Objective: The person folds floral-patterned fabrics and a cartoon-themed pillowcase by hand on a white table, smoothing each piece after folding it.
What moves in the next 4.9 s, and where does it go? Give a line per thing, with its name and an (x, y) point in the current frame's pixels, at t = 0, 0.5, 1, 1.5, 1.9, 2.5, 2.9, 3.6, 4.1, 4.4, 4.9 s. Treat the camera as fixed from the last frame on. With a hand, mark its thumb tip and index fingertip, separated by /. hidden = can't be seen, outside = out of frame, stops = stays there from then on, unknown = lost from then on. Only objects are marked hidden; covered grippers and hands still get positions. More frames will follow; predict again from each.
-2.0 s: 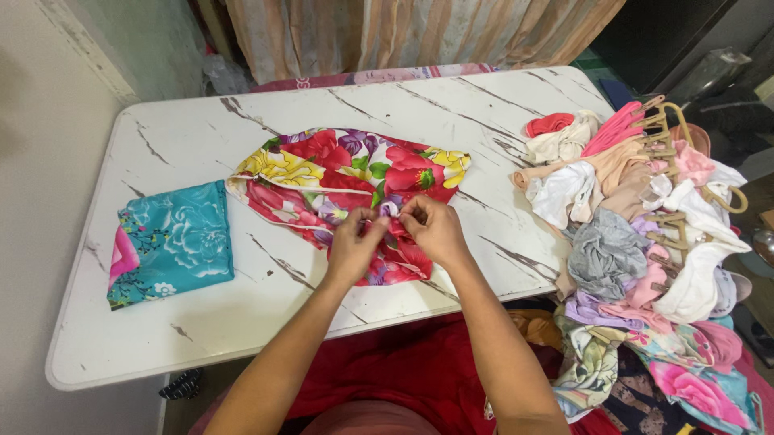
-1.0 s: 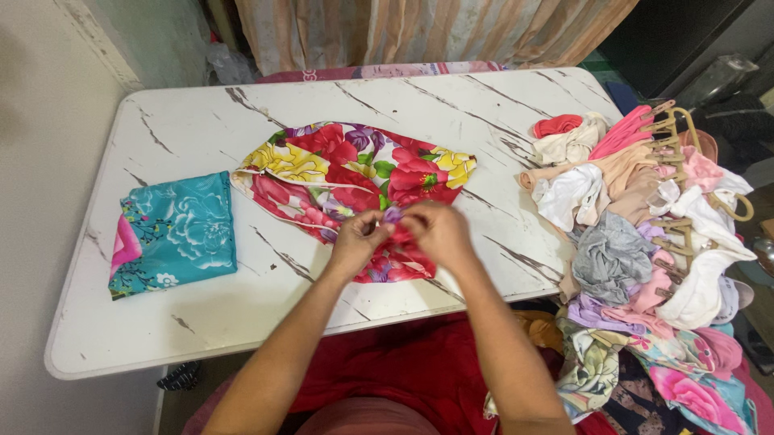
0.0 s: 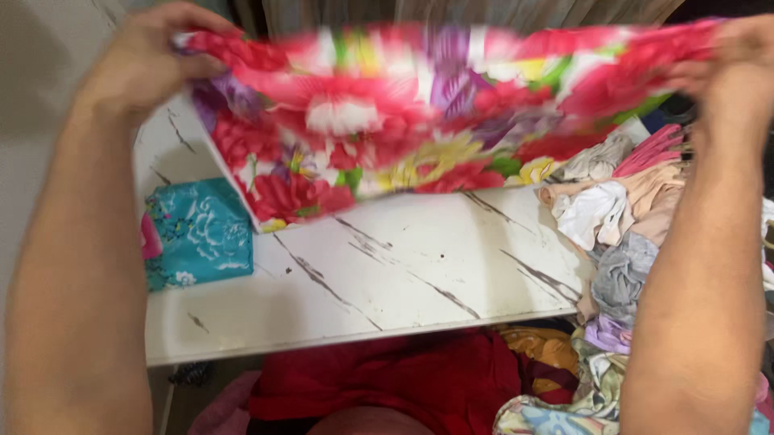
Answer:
red floral pillowcase: (417, 115) (417, 90) (406, 152) (409, 253) (414, 229) (381, 217) (378, 221) (384, 229) (386, 230) (382, 233) (379, 225)
left hand: (211, 55)/(208, 21) outside (153, 183)/(138, 184) (231, 288)/(228, 288) (274, 218)/(256, 207) (249, 229)/(222, 204) (238, 243)/(204, 214) (233, 261)/(206, 221) (320, 255)/(317, 231) (350, 277)/(329, 238) (281, 206)/(273, 189)
right hand: (742, 44)/(728, 36) outside (681, 221)/(678, 222) (600, 274)/(600, 283) (573, 236)/(582, 224) (519, 213)/(525, 189) (531, 220)/(544, 197) (553, 231)/(556, 209) (473, 245)/(472, 232) (431, 257)/(443, 228) (498, 204)/(512, 176)

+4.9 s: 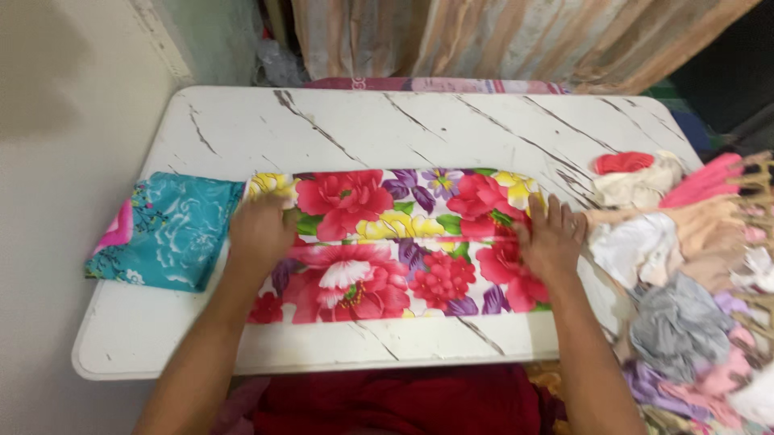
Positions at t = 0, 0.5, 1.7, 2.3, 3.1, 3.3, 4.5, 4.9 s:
red floral pillowcase: (393, 244) (397, 245) (406, 275) (404, 272) (403, 270) (414, 268) (475, 270) (476, 273)
left hand: (295, 220)/(287, 202) (275, 179)/(277, 173) (314, 242)/(311, 232) (330, 265)/(305, 227) (268, 275)/(250, 262) (291, 253)/(271, 233) (443, 288)/(423, 238) (498, 298)/(485, 249)
right hand: (517, 227)/(533, 199) (531, 181)/(530, 175) (489, 248)/(492, 236) (510, 242)/(535, 221) (562, 255)/(585, 240) (565, 247)/(591, 230) (562, 250)/(568, 250) (562, 252)/(567, 249)

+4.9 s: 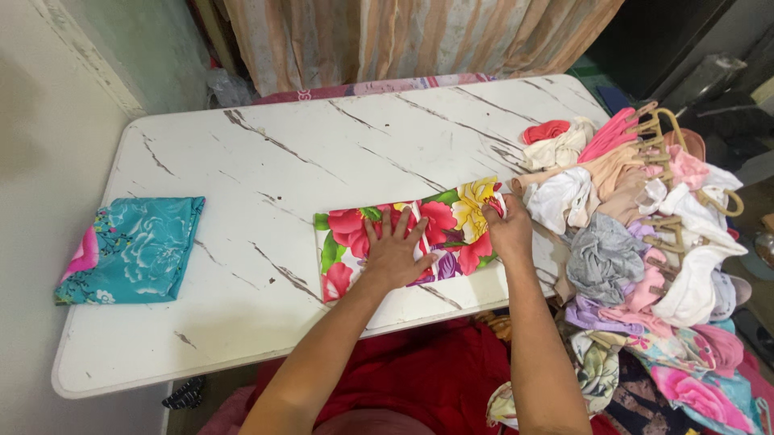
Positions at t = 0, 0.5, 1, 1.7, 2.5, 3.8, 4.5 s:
red floral pillowcase: (417, 239) (407, 237) (375, 242) (367, 250) (377, 247) (338, 252) (341, 244)
left hand: (438, 257)/(422, 217) (430, 266)/(425, 231) (332, 226)/(338, 220) (337, 258)/(321, 222) (335, 242)/(330, 236) (260, 221)/(259, 206) (268, 213)/(265, 199)
right hand: (486, 206)/(491, 203) (471, 198)/(474, 191) (358, 230)/(359, 211) (343, 248)/(349, 211) (358, 239)/(359, 223) (359, 230)/(359, 213) (317, 277)/(322, 235)

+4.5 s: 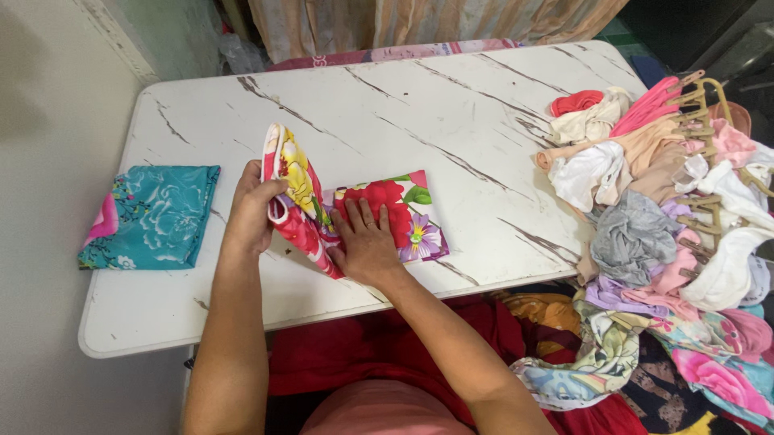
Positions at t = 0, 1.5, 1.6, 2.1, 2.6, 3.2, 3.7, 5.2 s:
red floral pillowcase: (357, 217) (382, 225) (381, 226) (365, 231) (377, 229) (382, 224) (366, 223) (192, 199)
teal floral folded fabric: (152, 217) (152, 217) (152, 217) (152, 217) (160, 217) (206, 207) (207, 209) (225, 245)
left hand: (283, 183)/(279, 168) (384, 213)/(377, 179) (385, 227)/(370, 188) (303, 229)/(275, 194) (259, 194)/(227, 185) (287, 200)/(252, 192) (297, 204)/(263, 191) (178, 209)/(172, 211)
right hand: (331, 250)/(338, 208) (390, 202)/(391, 177) (389, 211)/(398, 182) (375, 235)/(389, 194) (366, 277)/(358, 225) (339, 271)/(354, 224) (393, 269)/(365, 241) (245, 200)/(262, 160)

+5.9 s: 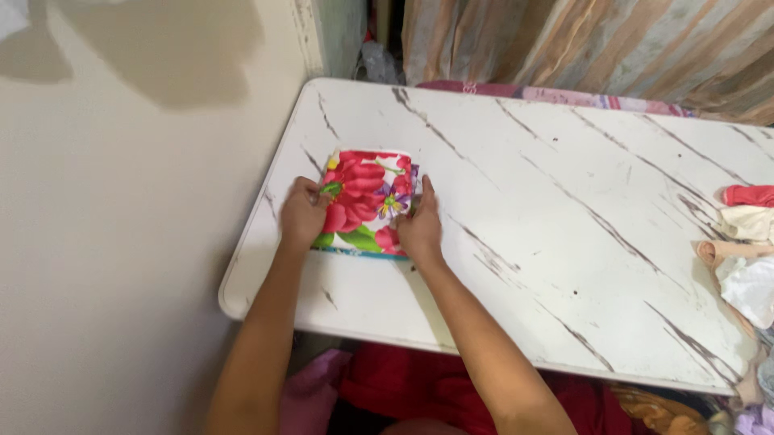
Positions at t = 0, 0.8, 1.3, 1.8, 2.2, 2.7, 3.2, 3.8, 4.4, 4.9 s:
red floral pillowcase: (365, 202) (371, 205) (364, 201) (373, 203) (391, 226) stops
teal floral folded fabric: (365, 254) (366, 258) (353, 252) (363, 252) (386, 276) stops
left hand: (325, 192)/(317, 188) (345, 191)/(342, 174) (330, 195)/(314, 185) (342, 197)/(339, 176) (435, 239)/(434, 222) (532, 269)/(531, 256) (694, 346)/(700, 334) outside outside unknown
right hand: (400, 216)/(422, 176) (375, 210)/(387, 181) (369, 216)/(376, 188) (373, 221)/(383, 191) (487, 252)/(495, 223) outside outside outside outside outside

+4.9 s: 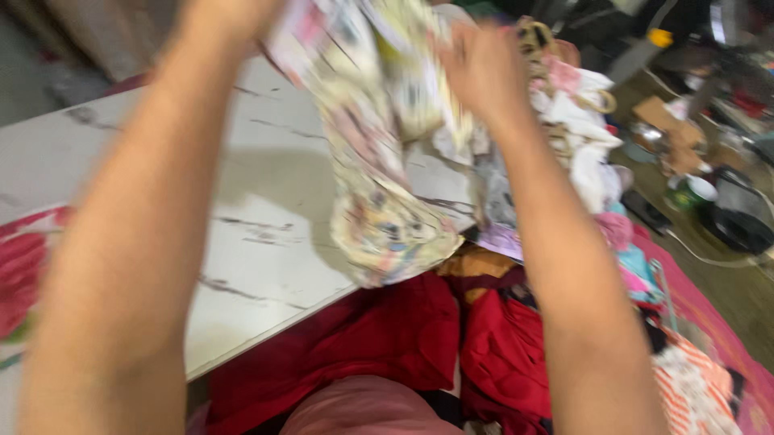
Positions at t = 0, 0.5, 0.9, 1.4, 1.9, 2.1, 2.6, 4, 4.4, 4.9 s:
SpongeBob cartoon pillowcase: (375, 145) (221, 57) (248, 178) (240, 183) (233, 170) (228, 163) (200, 168) (212, 188) (276, 227) (274, 235)
right hand: (445, 72)/(472, 86) (382, 9)/(386, 26) (351, 184)/(351, 187) (302, 227)/(291, 224) (282, 240)/(279, 235) (260, 216)/(256, 207) (245, 232)/(231, 202) (245, 209)/(235, 208) (296, 209)/(283, 204) (303, 234)/(290, 226)

